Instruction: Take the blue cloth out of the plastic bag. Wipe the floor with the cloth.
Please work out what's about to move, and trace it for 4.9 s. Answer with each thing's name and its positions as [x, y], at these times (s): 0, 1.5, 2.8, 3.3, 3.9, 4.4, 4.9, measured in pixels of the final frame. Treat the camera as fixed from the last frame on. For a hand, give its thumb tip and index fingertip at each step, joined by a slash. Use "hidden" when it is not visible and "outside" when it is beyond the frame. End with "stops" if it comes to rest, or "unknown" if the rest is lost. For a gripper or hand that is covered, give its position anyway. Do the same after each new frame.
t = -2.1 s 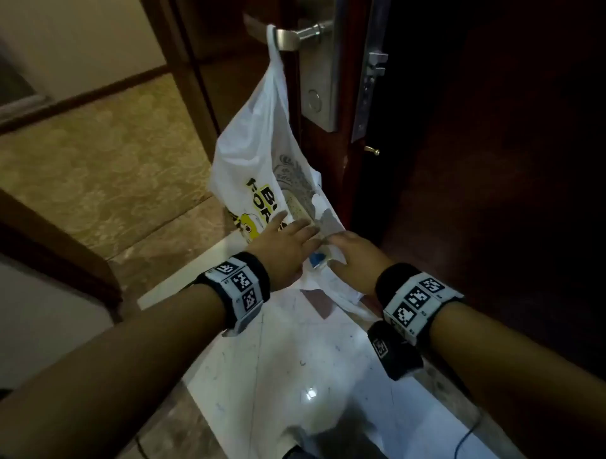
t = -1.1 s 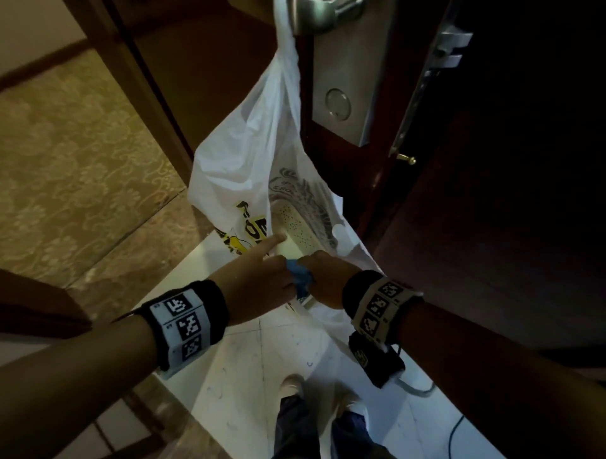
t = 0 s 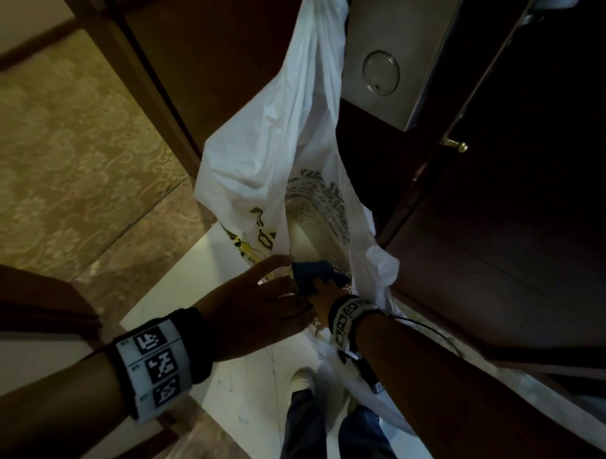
blue cloth: [313, 274] [493, 301] [250, 458] outside outside outside [223, 443]
white plastic bag with yellow print: [289, 185] [302, 219] [309, 319] [309, 319] [309, 319] hidden hidden
left hand: [282, 303]/[298, 307] [301, 314]/[333, 293] outside outside outside outside outside/[210, 456]
right hand: [310, 317]/[304, 286] outside outside/[247, 452] outside outside outside outside/[214, 449]

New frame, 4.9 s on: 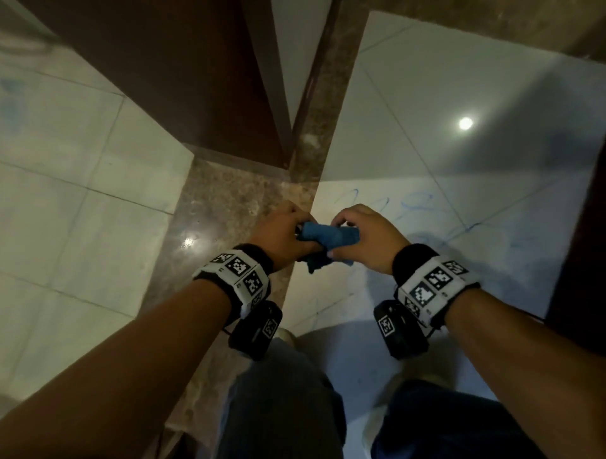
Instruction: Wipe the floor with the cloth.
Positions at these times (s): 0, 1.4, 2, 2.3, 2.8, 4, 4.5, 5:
blue cloth: [328, 240] [344, 179] [329, 200] [335, 193] [334, 204] [348, 194] [362, 184] [354, 199]
left hand: [318, 246]/[315, 230] [318, 234]/[315, 193] stops
right hand: [328, 258]/[331, 232] [345, 190]/[340, 176] [332, 210]/[326, 204] [340, 201]/[333, 190] [335, 212]/[331, 204] [350, 206]/[349, 194] [359, 193]/[361, 184] [356, 213]/[353, 203]

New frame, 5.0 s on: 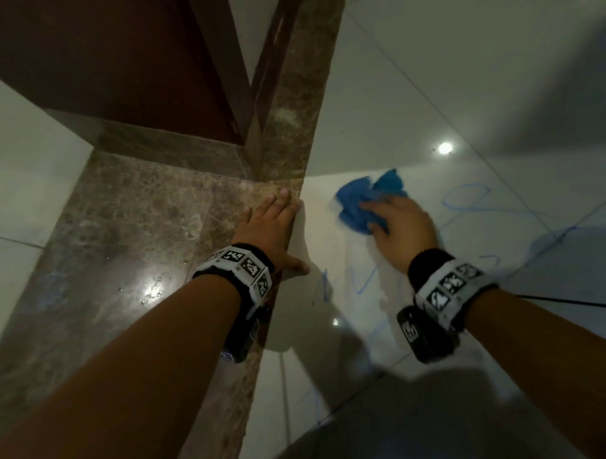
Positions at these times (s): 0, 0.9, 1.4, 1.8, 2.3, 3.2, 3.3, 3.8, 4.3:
blue cloth: [365, 201] [362, 229] [429, 193] [421, 198] [406, 215] [431, 192] [411, 209] [444, 183] [465, 184]
left hand: [308, 265]/[296, 194] [332, 284]/[319, 211] [393, 272]/[387, 188] [389, 282]/[380, 199] stops
right hand: [372, 224]/[363, 208] [374, 240]/[367, 216] [442, 199]/[439, 175] [423, 214]/[426, 190] [415, 231]/[404, 211] [434, 209]/[428, 190] [415, 227]/[405, 209] [449, 199]/[442, 180] [471, 199]/[463, 184]

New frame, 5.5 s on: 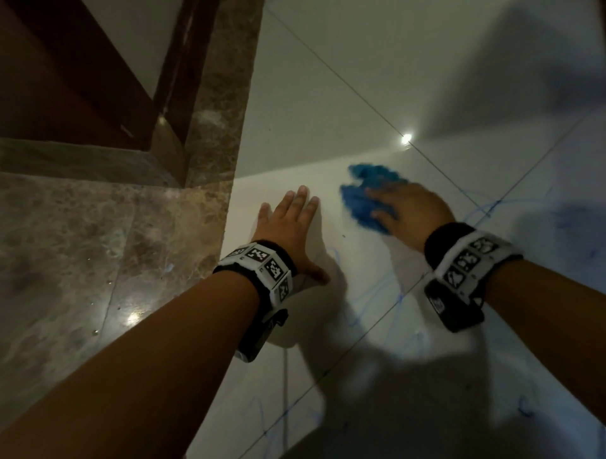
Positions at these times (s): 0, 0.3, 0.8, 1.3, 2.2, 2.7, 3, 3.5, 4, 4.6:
blue cloth: [369, 196] [356, 198] [356, 200] [339, 223] [416, 190] [395, 210] [442, 188] [423, 198] [455, 190] [436, 208]
left hand: [328, 277]/[313, 193] [328, 276]/[314, 194] [327, 277]/[312, 194] [328, 276]/[312, 194] [333, 279]/[313, 194] [376, 268]/[360, 185] [380, 261]/[371, 182] stops
right hand: [374, 211]/[369, 189] [358, 217]/[354, 196] [370, 209]/[366, 171] [334, 245]/[331, 223] [420, 201]/[411, 183] [402, 226]/[389, 207] [443, 202]/[435, 183] [434, 211]/[421, 194] [454, 205]/[454, 180] [448, 218]/[433, 200]

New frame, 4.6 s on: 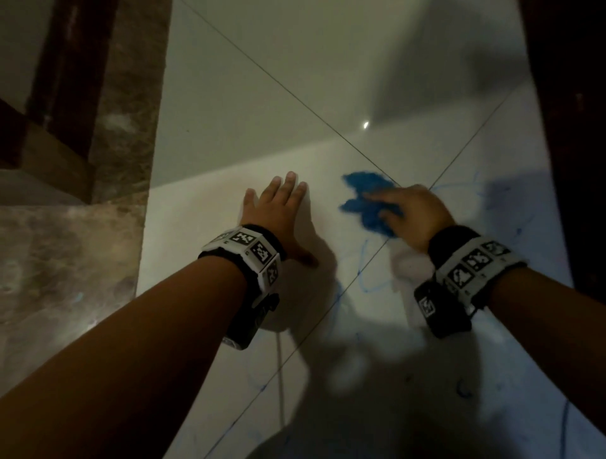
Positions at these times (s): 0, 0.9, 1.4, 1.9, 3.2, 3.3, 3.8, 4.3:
blue cloth: [370, 201] [353, 209] [380, 192] [365, 215] [448, 180] [434, 187] [447, 181] [473, 175]
left hand: [317, 262]/[302, 179] [317, 262]/[301, 178] [318, 263]/[302, 179] [317, 263]/[302, 179] [380, 260]/[359, 179] [379, 260]/[359, 179] stops
right hand: [382, 210]/[366, 193] [358, 220]/[352, 199] [385, 200]/[379, 175] [372, 236]/[358, 217] [449, 193]/[441, 177] [434, 201]/[424, 187] [452, 192]/[441, 177] [474, 191]/[467, 175]

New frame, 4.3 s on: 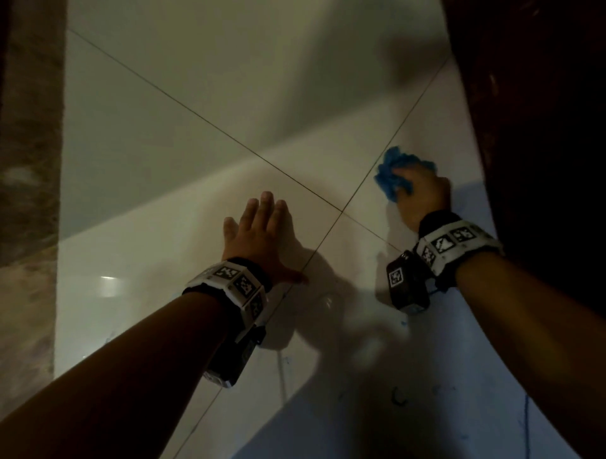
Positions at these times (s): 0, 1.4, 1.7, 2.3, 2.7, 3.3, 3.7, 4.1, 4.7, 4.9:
blue cloth: [399, 171] [415, 173] [393, 194] [440, 191] [375, 193] [161, 255] [119, 257] [125, 247] [94, 305] [109, 269]
left hand: [306, 280]/[279, 197] [307, 277]/[280, 194] [307, 278]/[280, 194] [308, 275]/[281, 195] [288, 278]/[252, 203] [129, 344]/[87, 264] [123, 351]/[84, 265] [124, 352]/[82, 267] [102, 367]/[66, 275] [102, 370]/[67, 276]
right hand: [402, 188]/[395, 172] [417, 188]/[409, 173] [399, 208]/[389, 192] [439, 202]/[438, 193] [378, 206]/[375, 196] [170, 267]/[157, 240] [123, 264]/[111, 246] [131, 271]/[123, 251] [110, 321]/[92, 314] [117, 285]/[100, 264]

